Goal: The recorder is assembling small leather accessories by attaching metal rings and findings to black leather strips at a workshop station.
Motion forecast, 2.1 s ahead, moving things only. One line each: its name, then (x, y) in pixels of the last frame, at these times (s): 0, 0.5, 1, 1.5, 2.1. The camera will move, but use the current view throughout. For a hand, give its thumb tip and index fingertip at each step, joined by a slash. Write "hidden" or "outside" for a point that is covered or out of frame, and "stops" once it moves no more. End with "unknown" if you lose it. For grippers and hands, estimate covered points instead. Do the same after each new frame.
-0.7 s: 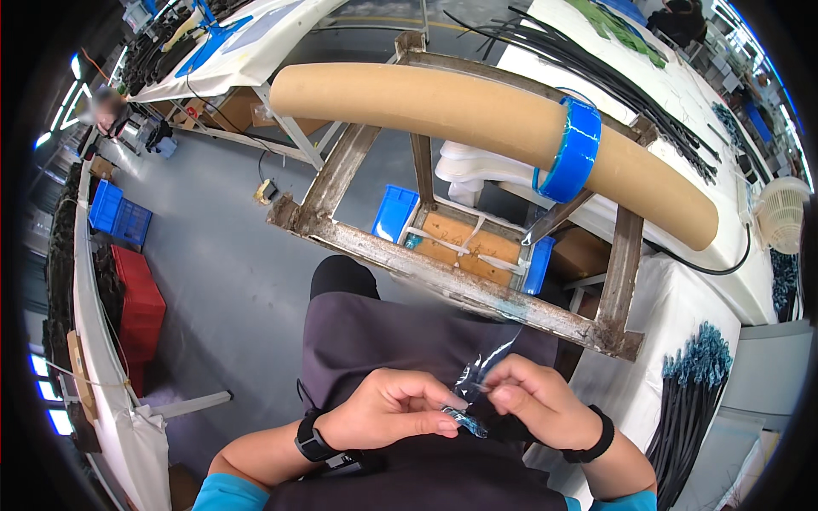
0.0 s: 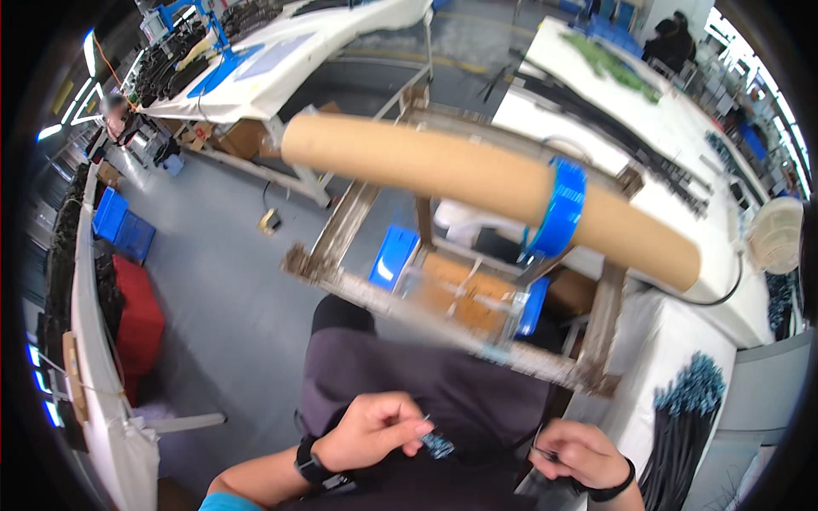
black leather strip with blue-wrapped metal end: (438, 446) (440, 444) (450, 450) (463, 455) (716, 485)
small dark cutter: (547, 455) (697, 241) hidden hidden (702, 261)
left hand: (423, 428)/(418, 432) (423, 426)/(429, 424) (429, 426)/(439, 428) (459, 469)/(454, 444) (404, 445)/(420, 403)
right hand: (561, 453)/(538, 457) (689, 244)/(692, 238) (697, 353)/(700, 340) (472, 465)/(469, 443) unknown

